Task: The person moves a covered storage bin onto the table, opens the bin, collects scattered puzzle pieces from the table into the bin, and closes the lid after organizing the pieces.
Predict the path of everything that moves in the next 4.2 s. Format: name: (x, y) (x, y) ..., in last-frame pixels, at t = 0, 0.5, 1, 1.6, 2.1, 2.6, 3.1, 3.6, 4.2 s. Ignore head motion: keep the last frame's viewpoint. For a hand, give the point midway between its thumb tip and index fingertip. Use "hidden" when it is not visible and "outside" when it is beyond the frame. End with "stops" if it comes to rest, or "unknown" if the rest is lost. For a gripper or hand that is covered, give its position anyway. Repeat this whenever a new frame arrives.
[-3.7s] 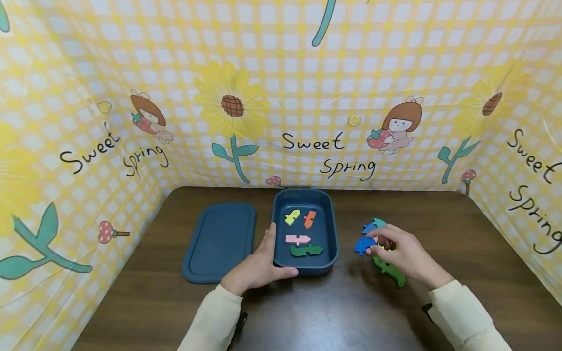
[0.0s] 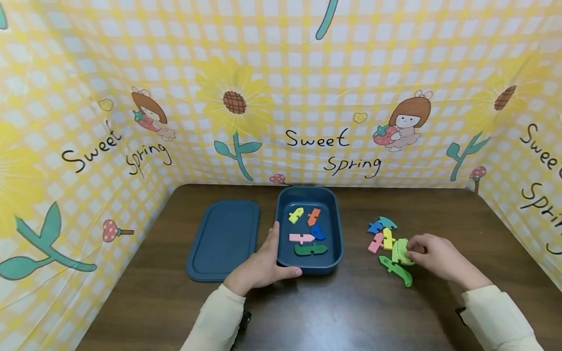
long bright green puzzle piece: (396, 269) (396, 269) (396, 271) (393, 271) (390, 267) (387, 261) (384, 257) (376, 250) (362, 241)
right hand: (392, 252) (397, 281) (391, 277) (386, 277) (383, 272) (382, 267) (378, 262) (372, 257) (360, 250)

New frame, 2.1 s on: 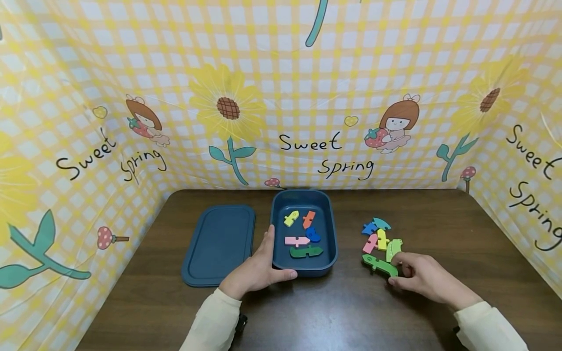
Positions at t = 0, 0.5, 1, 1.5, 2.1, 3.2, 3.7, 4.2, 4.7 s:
long bright green puzzle piece: (380, 265) (377, 259) (374, 255) (368, 249) (354, 240) (329, 230) (316, 224) (307, 219) (306, 212)
right hand: (377, 273) (376, 267) (372, 263) (366, 257) (354, 251) (328, 238) (316, 231) (307, 224) (305, 218)

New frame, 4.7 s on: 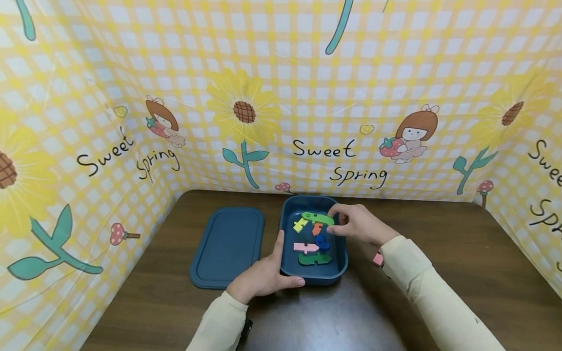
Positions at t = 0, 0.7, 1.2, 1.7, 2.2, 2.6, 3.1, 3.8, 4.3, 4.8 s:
long bright green puzzle piece: (318, 218) (308, 222) (304, 223) (306, 228) (308, 235) stops
right hand: (316, 224) (308, 227) (303, 228) (302, 227) (316, 216) (355, 220) (389, 242) (391, 247) (381, 255) (382, 252)

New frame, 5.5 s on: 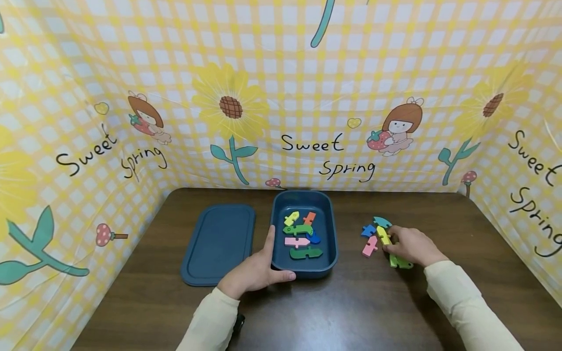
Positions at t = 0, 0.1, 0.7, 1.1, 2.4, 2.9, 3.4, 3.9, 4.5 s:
yellow puzzle piece: (383, 236) (383, 236) (382, 226) (377, 223) (355, 218) (344, 216) (335, 214) (328, 213) (323, 212)
right hand: (374, 241) (375, 241) (374, 229) (368, 226) (348, 222) (337, 220) (328, 218) (321, 216) (315, 215)

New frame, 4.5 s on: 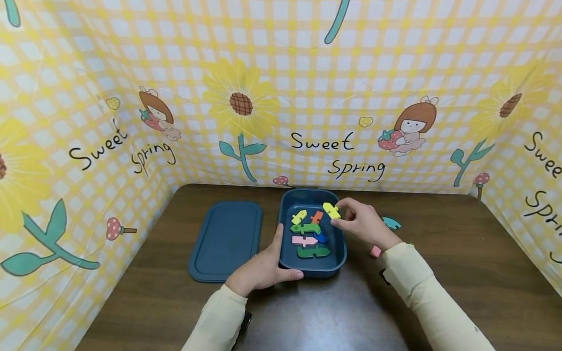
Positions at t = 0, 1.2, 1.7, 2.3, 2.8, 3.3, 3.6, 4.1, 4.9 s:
yellow puzzle piece: (332, 212) (310, 230) (308, 238) (308, 244) (312, 247) (313, 250) (316, 262) stops
right hand: (323, 214) (302, 233) (300, 239) (302, 245) (307, 247) (307, 249) (309, 246) (327, 233) (371, 242)

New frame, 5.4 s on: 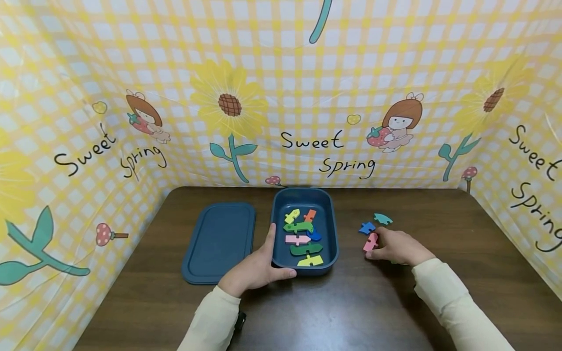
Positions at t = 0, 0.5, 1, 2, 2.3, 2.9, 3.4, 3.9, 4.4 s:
pink puzzle piece: (371, 242) (370, 245) (369, 246) (363, 242) (362, 240) (358, 234) (352, 230) (350, 227) (344, 224)
right hand: (359, 248) (360, 250) (358, 250) (352, 242) (351, 239) (347, 235) (343, 230) (340, 227) (335, 225)

